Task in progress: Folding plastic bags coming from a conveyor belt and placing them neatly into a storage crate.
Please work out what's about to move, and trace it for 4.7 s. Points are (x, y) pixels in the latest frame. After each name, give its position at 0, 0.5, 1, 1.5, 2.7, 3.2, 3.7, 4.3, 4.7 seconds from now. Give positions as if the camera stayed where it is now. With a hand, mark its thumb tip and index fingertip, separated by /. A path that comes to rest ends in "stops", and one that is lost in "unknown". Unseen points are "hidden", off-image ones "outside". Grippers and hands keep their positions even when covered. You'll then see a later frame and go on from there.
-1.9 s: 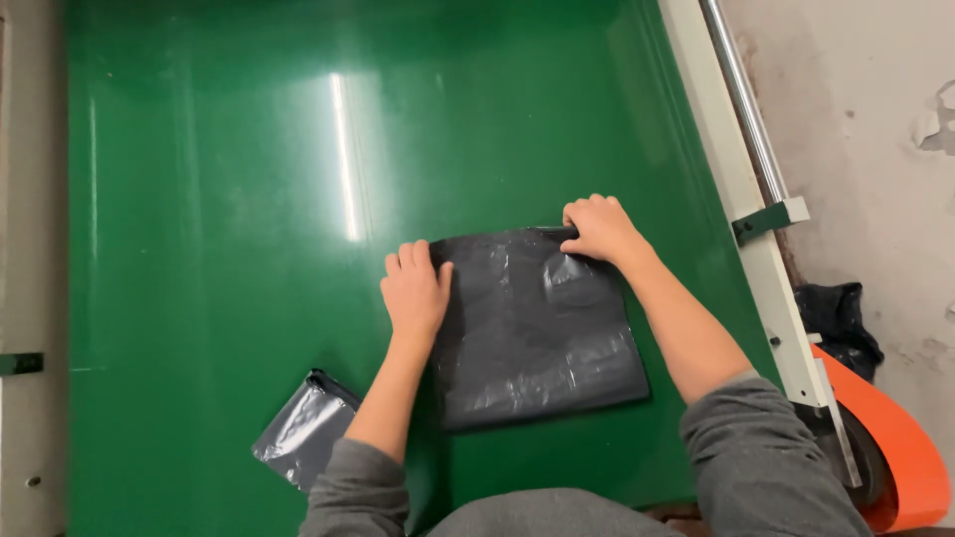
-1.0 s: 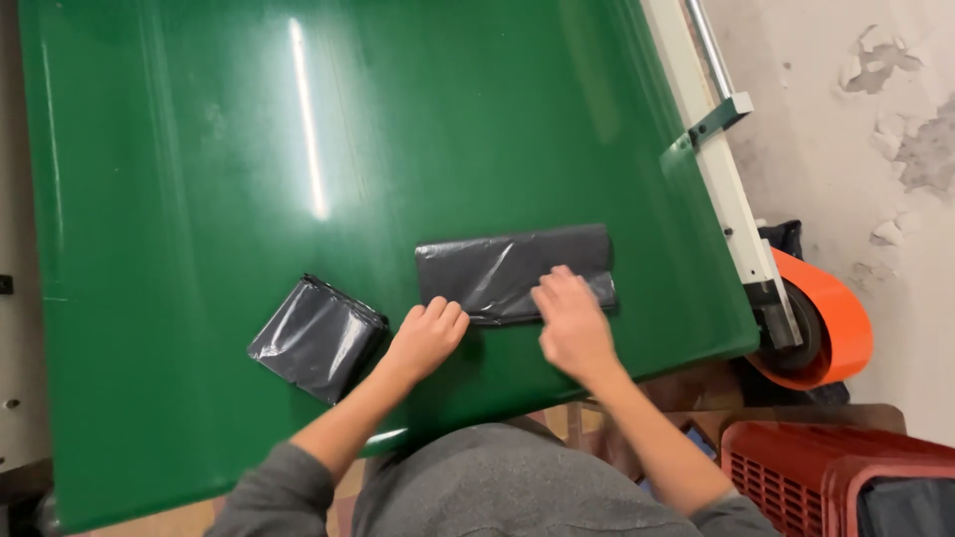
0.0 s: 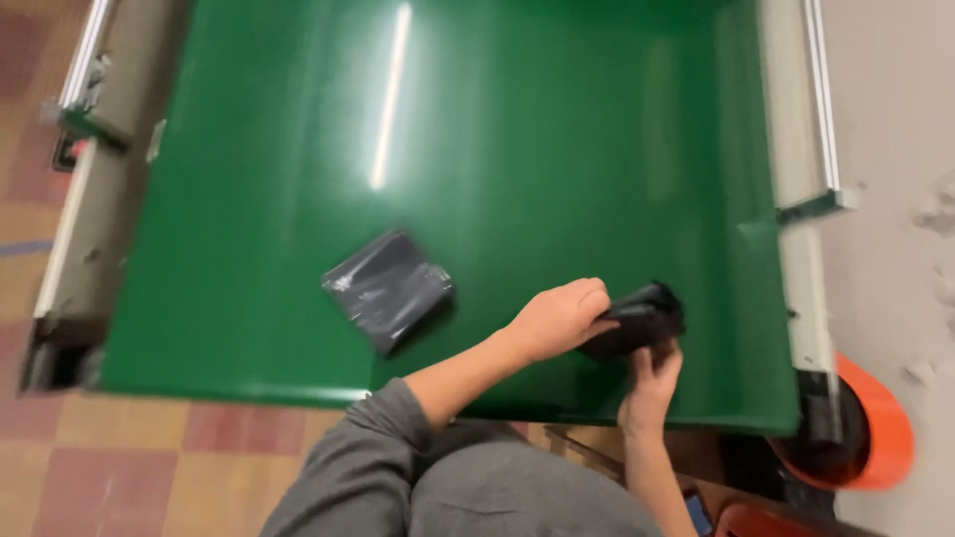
black plastic bag: (634, 321) (429, 303) (420, 328) (454, 316) outside outside outside outside outside
folded black plastic bag: (388, 289) (412, 286) (435, 282) hidden hidden hidden hidden hidden hidden
left hand: (609, 323)/(591, 309) (450, 261)/(427, 240) (277, 241)/(243, 224) (199, 183)/(155, 152) unknown
right hand: (637, 344)/(652, 323) (478, 315)/(501, 290) (487, 305)/(491, 286) (512, 323)/(518, 310) outside outside outside outside outside

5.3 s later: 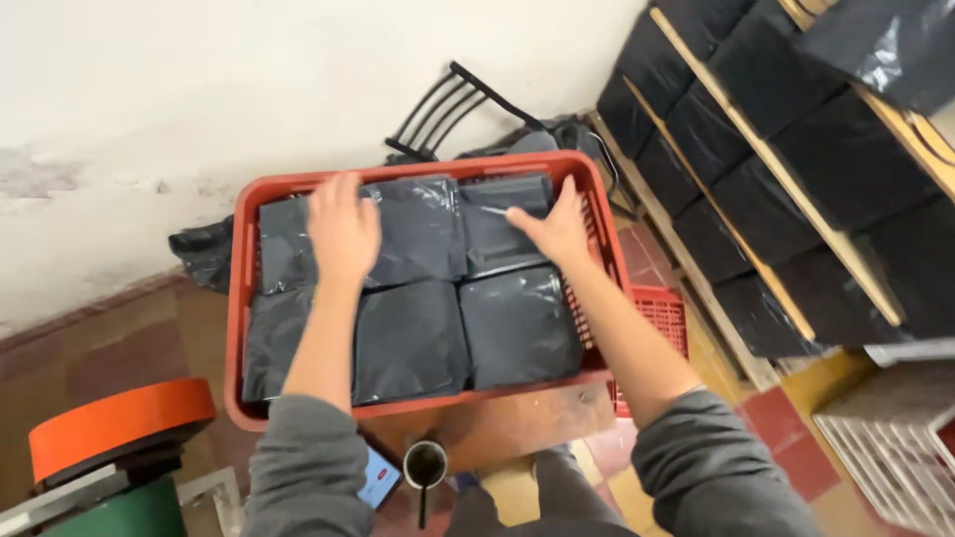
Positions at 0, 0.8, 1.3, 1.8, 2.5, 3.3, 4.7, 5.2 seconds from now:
stack of folded black bags: (507, 221) (469, 245) (476, 253) (497, 244) (534, 233) (552, 258) (559, 291) (561, 303)
left hand: (375, 206)/(364, 182) (472, 217)/(427, 230) (480, 209)/(438, 221) (505, 223)/(456, 204) (521, 206)/(472, 165) (549, 250)/(497, 199) (464, 301)/(462, 313) (465, 318)/(458, 321)
right hand: (511, 216)/(574, 175) (500, 251)/(521, 219) (507, 246)/(520, 225) (520, 242)/(521, 235) (594, 227)/(555, 201) (607, 248)/(556, 230) (587, 296)/(563, 293) (590, 307)/(568, 298)

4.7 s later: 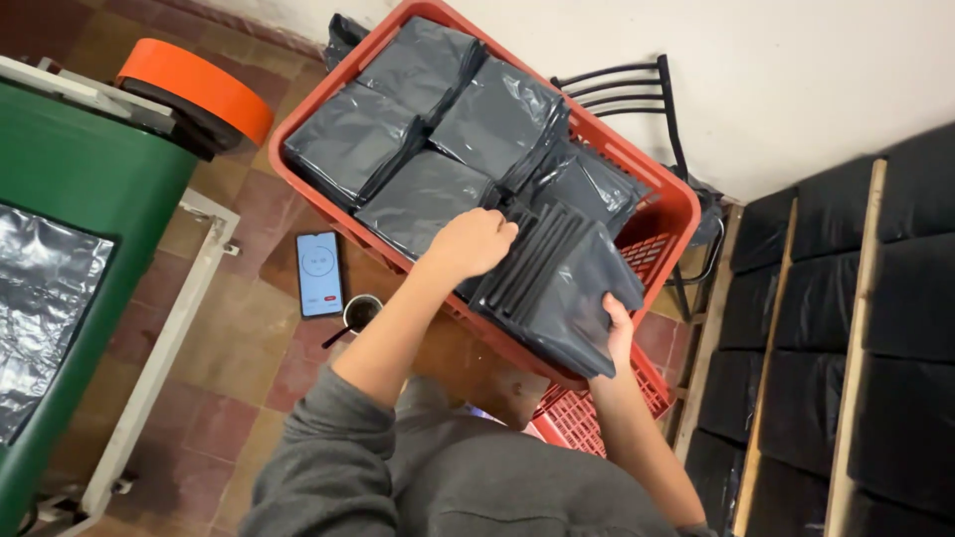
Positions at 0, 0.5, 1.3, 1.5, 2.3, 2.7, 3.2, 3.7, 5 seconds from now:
stack of folded black bags: (567, 291) (560, 301) (567, 296) (609, 300) (706, 207) (663, 191) (677, 186) (675, 192) (657, 193)
left hand: (510, 224)/(498, 236) (496, 242)/(486, 242) (549, 280)/(527, 239) (577, 276)/(564, 225) (686, 184)/(680, 156) (627, 180)/(648, 199) (655, 156)/(673, 171) (661, 143)/(676, 170) (491, 158)/(504, 142)
right hand: (607, 297)/(586, 283) (602, 307)/(586, 291) (601, 296)/(598, 279) (651, 292)/(652, 250) (710, 202)/(750, 183) (649, 188)/(741, 162) (659, 192)/(738, 167) (660, 189)/(728, 169) (642, 199)/(698, 177)

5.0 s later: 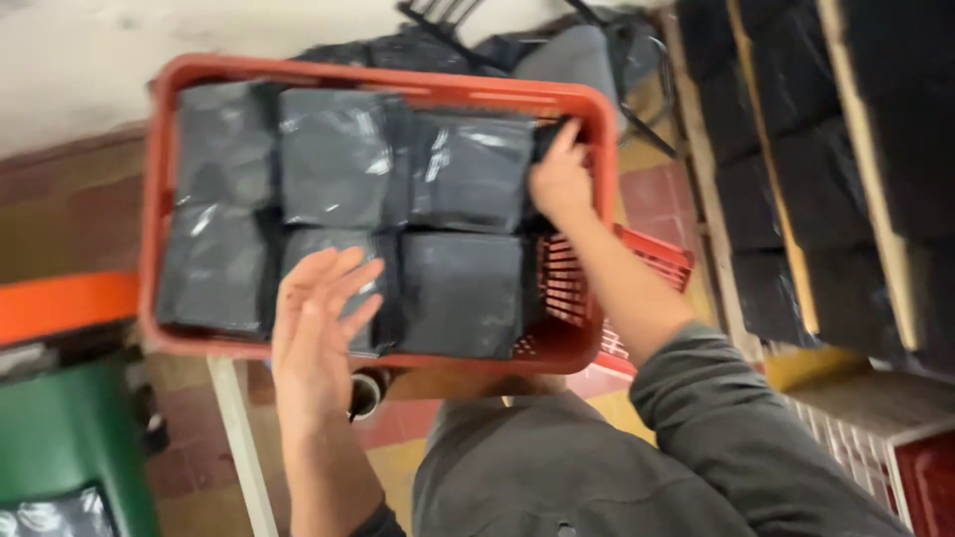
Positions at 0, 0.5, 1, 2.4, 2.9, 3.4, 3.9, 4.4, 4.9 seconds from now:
stack of folded black bags: (552, 157) (553, 190) stops
stack of folded black bags: (463, 292) (463, 292) (463, 292) (474, 320) (481, 310) (524, 258) (551, 306) (530, 316) (524, 330)
left hand: (322, 290)/(335, 250) (285, 301)/(275, 282) (374, 293)/(368, 269) (393, 221)/(428, 213) (474, 302)/(444, 246) (485, 243)/(466, 187) (530, 305)/(498, 254) (512, 267)/(539, 268) (515, 254)/(546, 265)
right hand: (542, 165)/(587, 117) (460, 218)/(458, 184) (432, 283)/(447, 225) (487, 311)/(467, 259) (491, 296)/(473, 237) (675, 228)/(564, 193) (583, 291)/(593, 247) (517, 304)/(571, 249) (527, 297)/(563, 249)

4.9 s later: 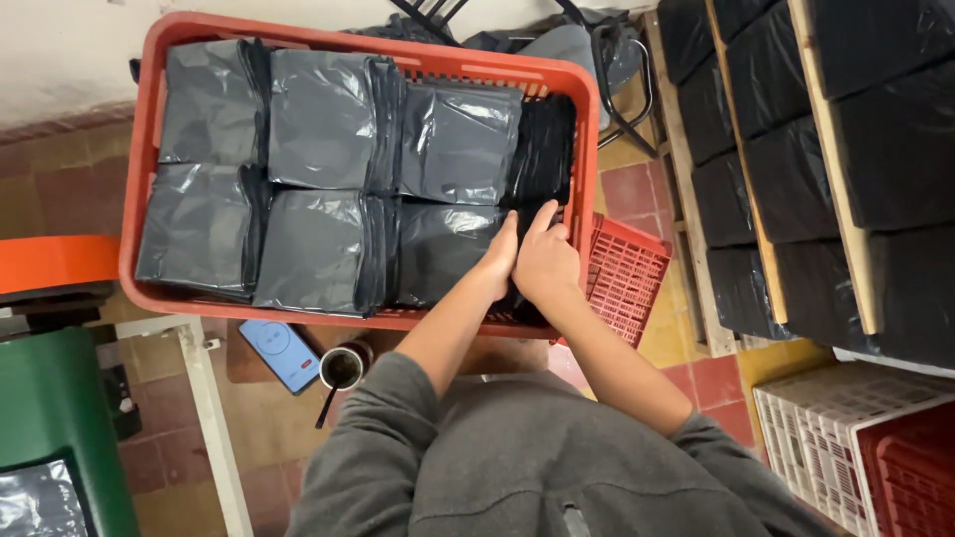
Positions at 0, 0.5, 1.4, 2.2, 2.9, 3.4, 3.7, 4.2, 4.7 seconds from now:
left hand: (511, 212)/(539, 226) (511, 259)/(516, 246) (485, 301)/(493, 261) outside outside outside outside outside outside
right hand: (526, 248)/(560, 200) (522, 256)/(552, 210) (511, 257)/(543, 221) (469, 286)/(489, 252) outside outside outside outside outside

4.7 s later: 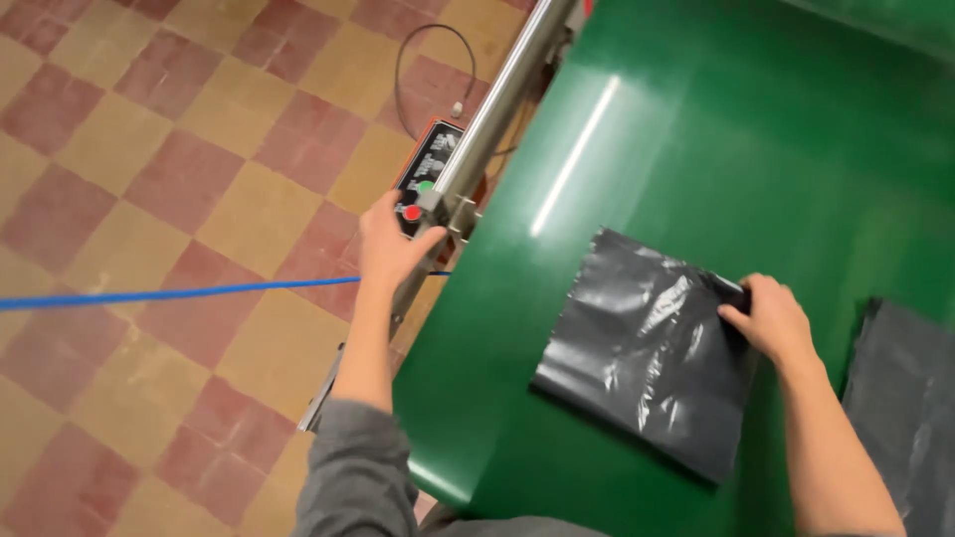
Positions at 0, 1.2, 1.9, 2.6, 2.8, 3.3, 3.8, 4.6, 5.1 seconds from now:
black plastic bag: (649, 355) (651, 368) (658, 381) (663, 411) (642, 427) (585, 394) stops
black plastic bag: (903, 418) (903, 418) (903, 418) (903, 418) (903, 418) (903, 418) (822, 511) (921, 496) (833, 452)
left hand: (440, 229)/(394, 190) (556, 257)/(601, 300) (562, 388)/(567, 382) (644, 375)/(626, 361) (608, 365)/(592, 349) (443, 206)/(427, 167) unknown
right hand: (720, 310)/(741, 289) (694, 430)/(699, 422) (614, 435)/(623, 401) (663, 442)/(655, 430) (661, 455)/(656, 443) outside outside outside (890, 416)/(920, 392)

